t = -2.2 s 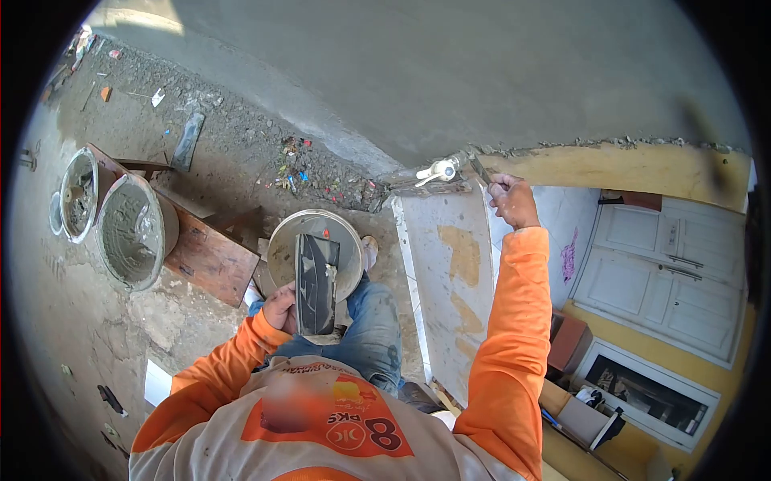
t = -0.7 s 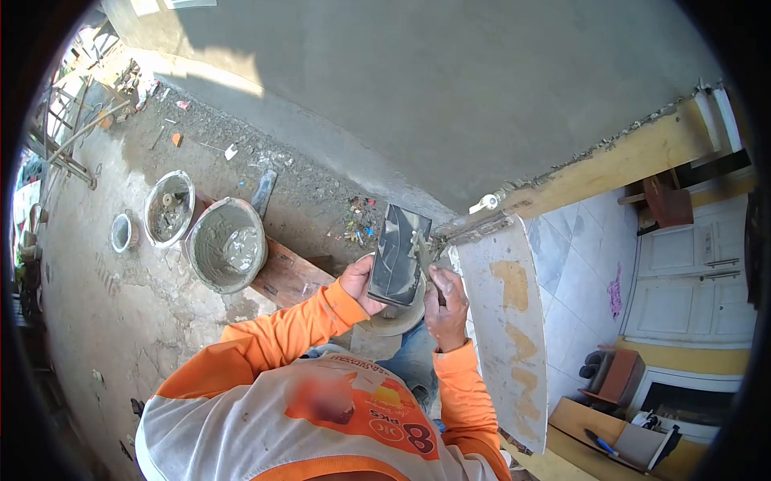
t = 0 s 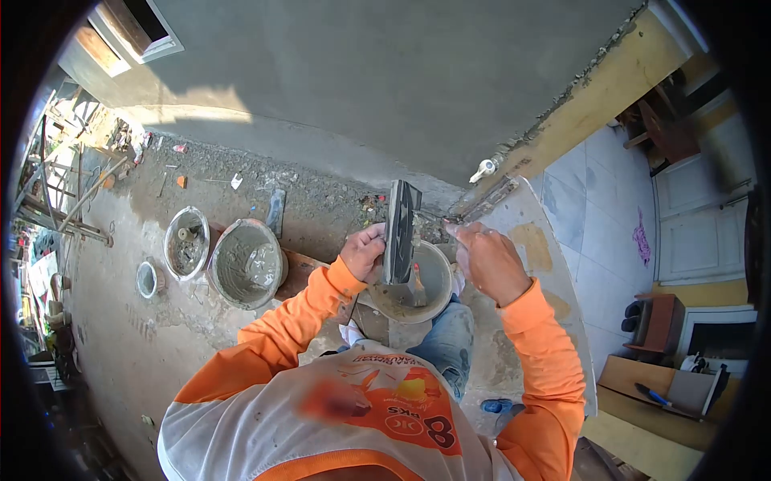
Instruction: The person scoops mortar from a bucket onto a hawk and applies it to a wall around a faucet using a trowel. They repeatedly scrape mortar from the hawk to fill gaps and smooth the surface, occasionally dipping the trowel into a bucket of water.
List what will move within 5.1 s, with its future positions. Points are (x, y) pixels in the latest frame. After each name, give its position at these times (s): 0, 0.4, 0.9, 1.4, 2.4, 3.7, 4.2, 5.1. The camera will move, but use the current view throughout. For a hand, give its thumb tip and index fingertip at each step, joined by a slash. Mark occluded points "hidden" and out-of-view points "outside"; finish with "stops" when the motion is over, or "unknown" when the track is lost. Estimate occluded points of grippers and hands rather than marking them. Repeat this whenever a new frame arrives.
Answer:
black rectangular plastering float (hawk): (401, 232) (428, 231) (413, 286) (428, 274) (415, 286) (451, 283) (455, 282) (457, 292)
small wooden-handled trowel: (448, 224) (454, 277) (518, 202) (507, 176) (515, 186) (519, 176) (513, 171) (517, 169)
left hand: (382, 233)/(401, 228) (413, 238)/(416, 218) (408, 286)/(409, 276) (423, 275)/(423, 262) (411, 287)/(410, 274) (448, 286)/(443, 273) (453, 285)/(447, 273) (451, 294)/(445, 281)
right hand: (467, 248)/(458, 229) (465, 281)/(454, 274) (520, 203)/(518, 197) (504, 176)/(508, 172) (516, 192)/(515, 186) (521, 170)/(517, 171) (515, 177)/(516, 173) (519, 177)/(518, 170)

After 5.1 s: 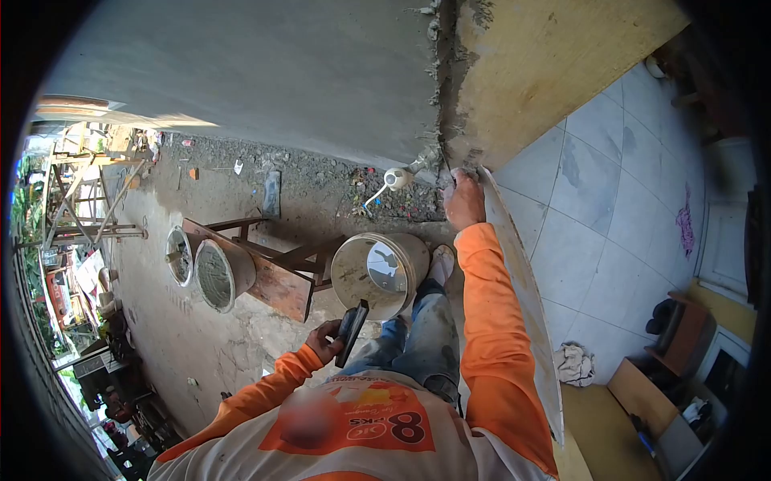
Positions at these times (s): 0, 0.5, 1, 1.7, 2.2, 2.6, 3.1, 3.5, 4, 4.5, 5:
black rectangular plastering float (hawk): (352, 333) (349, 334) (347, 334) (342, 338) (338, 336) (334, 338) (335, 334) (333, 335) (338, 341) stops
small wooden-handled trowel: (449, 171) (464, 185) (459, 176) (449, 152) (445, 206) (442, 209) (438, 197) (450, 172) (474, 161) (437, 173) (437, 172)
left hand: (340, 337)/(342, 319) (338, 339)/(340, 321) (336, 339)/(338, 321) (332, 344)/(334, 328) (328, 342)/(330, 324) (325, 343)/(327, 326) (326, 340)/(328, 323) (325, 342)/(326, 323) (329, 348)/(331, 330) stops
right hand: (452, 184)/(454, 171) (463, 188)/(463, 181) (453, 175)/(455, 169) (446, 150)/(449, 146) (441, 206)/(448, 205) (441, 195)/(445, 195) (439, 207)/(443, 188) (456, 188)/(454, 167) (481, 174)/(478, 162) (433, 180)/(436, 172) (436, 176)/(438, 168)

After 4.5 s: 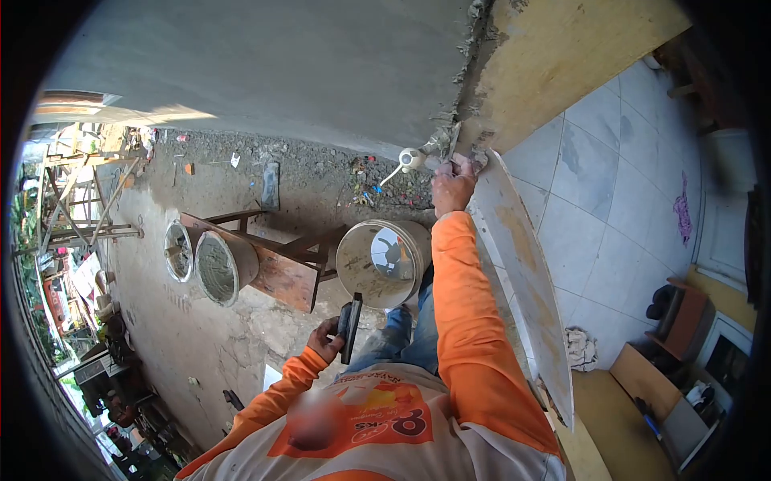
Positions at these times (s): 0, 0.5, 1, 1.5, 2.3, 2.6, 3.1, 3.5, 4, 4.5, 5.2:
black rectangular plastering float (hawk): (349, 328) (353, 330) (351, 333) (346, 340) (345, 330) (354, 286) (273, 343) (250, 345) (300, 280) (340, 295) (340, 298)
small wooden-handled trowel: (451, 154) (450, 153) (446, 155) (437, 157) (468, 160) (398, 282) (336, 386) (353, 348) (340, 357) (453, 152) (450, 151)
left hand: (340, 336)/(341, 317) (345, 337)/(346, 319) (341, 342)/(343, 324) (337, 347)/(337, 329) (336, 336)/(339, 320) (335, 290)/(359, 284) (246, 340)/(276, 337) (230, 349)/(251, 344) (288, 288)/(297, 277) (330, 300)/(338, 292) (330, 305)/(338, 297)
right hand: (447, 161)/(449, 153) (449, 157)/(451, 150) (445, 153)/(448, 146) (439, 149)/(443, 143) (465, 166)/(467, 154) (405, 290)/(400, 278) (350, 398)/(342, 383) (362, 366)/(361, 356) (356, 361)/(354, 355) (449, 158)/(449, 151) (449, 159)/(454, 151)

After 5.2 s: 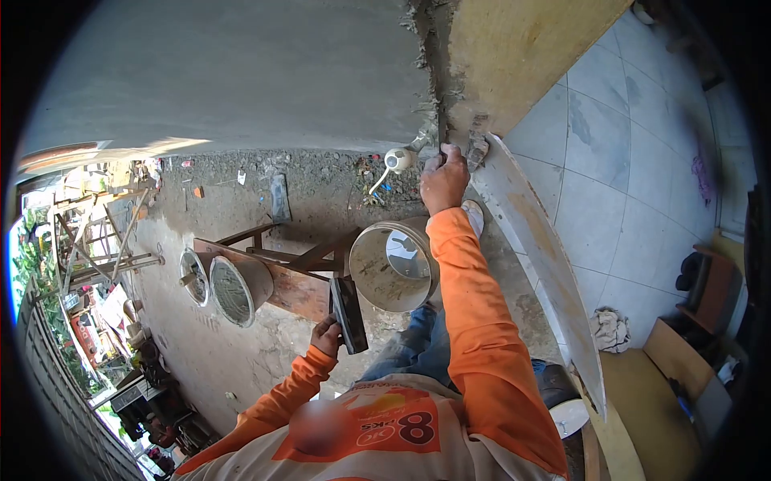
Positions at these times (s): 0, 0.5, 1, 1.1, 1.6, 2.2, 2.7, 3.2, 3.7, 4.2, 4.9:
black rectangular plastering float (hawk): (348, 314) (347, 320) (349, 327) (349, 327) (345, 332) (335, 334) (336, 332) (334, 331) (335, 334) (310, 340) (238, 417)
small wooden-handled trowel: (440, 144) (453, 158) (442, 149) (446, 145) (447, 136) (446, 140) (446, 141) (442, 101) hidden outside (350, 456)
left hand: (338, 322)/(346, 312) (337, 327)/(344, 317) (339, 334)/(346, 324) (339, 334)/(346, 325) (335, 339)/(342, 331) (327, 342)/(334, 335) (327, 340)/(333, 332) (325, 337)/(331, 328) (327, 340)/(333, 333) (302, 347)/(314, 341) (222, 411)/(235, 415)
right hand: (440, 153)/(445, 143) (456, 163)/(456, 156) (448, 138)/(445, 134) (453, 131)/(450, 128) (454, 122)/(448, 119) (451, 129)/(449, 124) (452, 128)/(451, 125) (454, 73)/(444, 70) unknown

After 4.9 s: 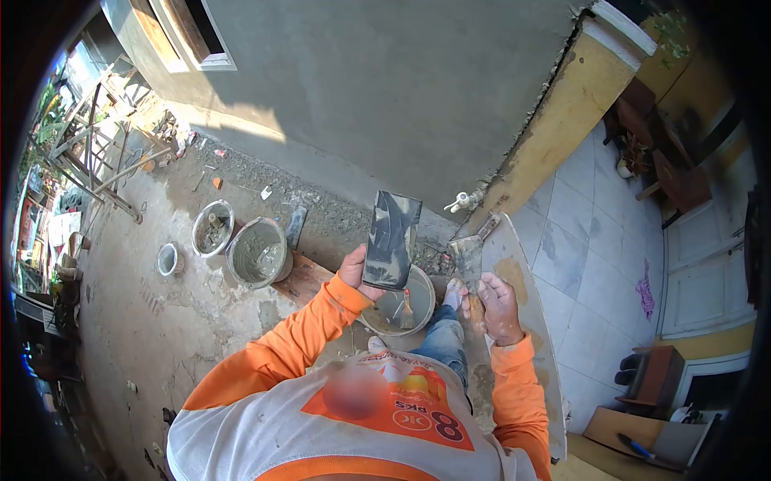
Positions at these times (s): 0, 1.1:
small wooden-handled trowel: (471, 281) (443, 309)
left hand: (366, 239)/(391, 237) (385, 246)/(393, 241)
right hand: (478, 281)/(469, 278) (453, 306)/(447, 305)

